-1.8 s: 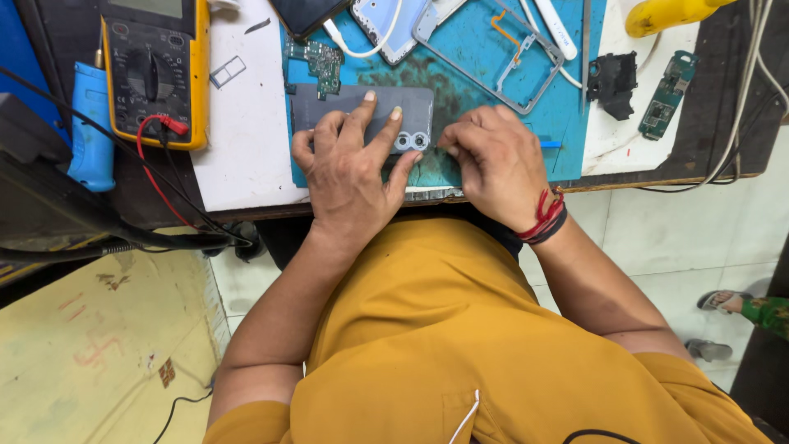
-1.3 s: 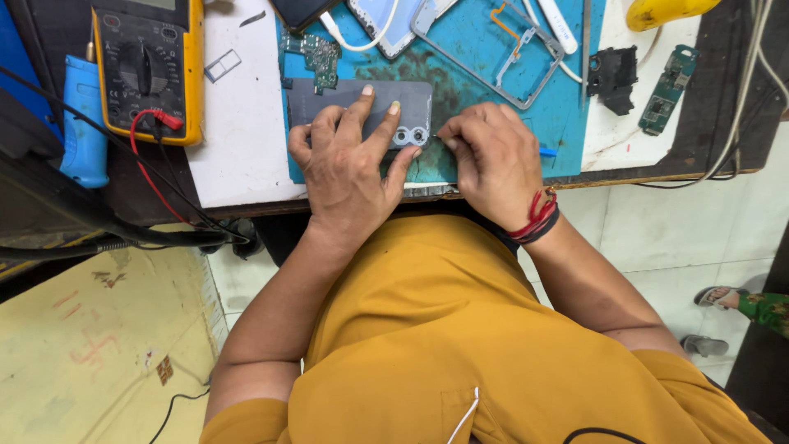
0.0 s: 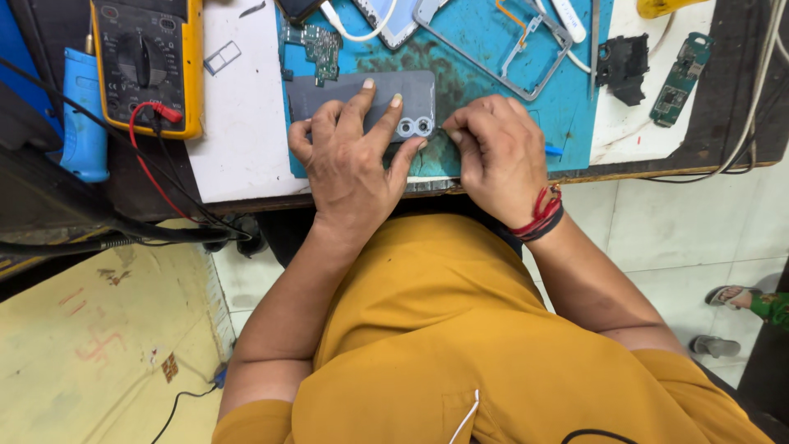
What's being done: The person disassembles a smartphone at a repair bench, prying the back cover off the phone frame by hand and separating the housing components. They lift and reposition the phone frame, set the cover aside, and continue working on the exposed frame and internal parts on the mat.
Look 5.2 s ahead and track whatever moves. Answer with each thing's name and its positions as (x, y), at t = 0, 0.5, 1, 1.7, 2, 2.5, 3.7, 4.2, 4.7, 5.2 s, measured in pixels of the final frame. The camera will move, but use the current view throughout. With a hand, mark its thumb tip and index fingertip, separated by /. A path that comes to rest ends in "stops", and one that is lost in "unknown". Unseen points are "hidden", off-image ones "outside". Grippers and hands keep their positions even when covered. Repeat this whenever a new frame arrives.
grey phone back cover: (362, 109) (362, 109) (362, 109) (362, 109) (362, 109) (362, 109) (362, 124) stops
blue-handled craft knife: (499, 139) (500, 142) (511, 147) (472, 212) (482, 191) (504, 149) (504, 118) stops
left hand: (423, 142)/(397, 103) (424, 143)/(398, 104) (425, 165)/(396, 111) (316, 229)/(309, 240) (271, 262)/(260, 267) (386, 179)/(377, 156) (408, 140)/(392, 101) stops
right hand: (462, 131)/(453, 126) (463, 133)/(453, 128) (468, 140)/(470, 130) (438, 207)/(433, 194) (444, 183)/(439, 168) (467, 143)/(463, 135) (452, 111)/(448, 106) (452, 111)/(451, 104) (457, 113)/(455, 101) (453, 119)/(449, 112)

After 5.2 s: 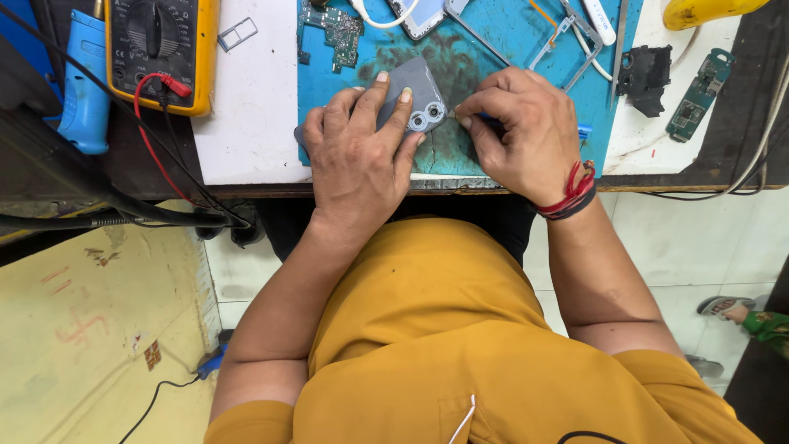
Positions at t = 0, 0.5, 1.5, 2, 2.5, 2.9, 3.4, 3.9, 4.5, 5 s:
grey phone back cover: (375, 117) (376, 117) (370, 132) (373, 130) (380, 135) (379, 139) stops
blue-handled craft knife: (517, 122) (518, 121) (516, 151) (509, 127) (504, 118) (498, 93) (500, 98) stops
left hand: (419, 138)/(406, 99) (421, 137)/(406, 96) (439, 214)/(406, 207) (423, 144)/(403, 91) (421, 137)/(401, 76) (413, 154)/(411, 89) (416, 153)/(413, 92) stops
right hand: (466, 119)/(463, 111) (480, 118)/(480, 108) (481, 138)/(486, 129) (464, 116)/(465, 109) (460, 105)/(455, 97) (451, 88)/(444, 83) (453, 99)/(447, 95) stops

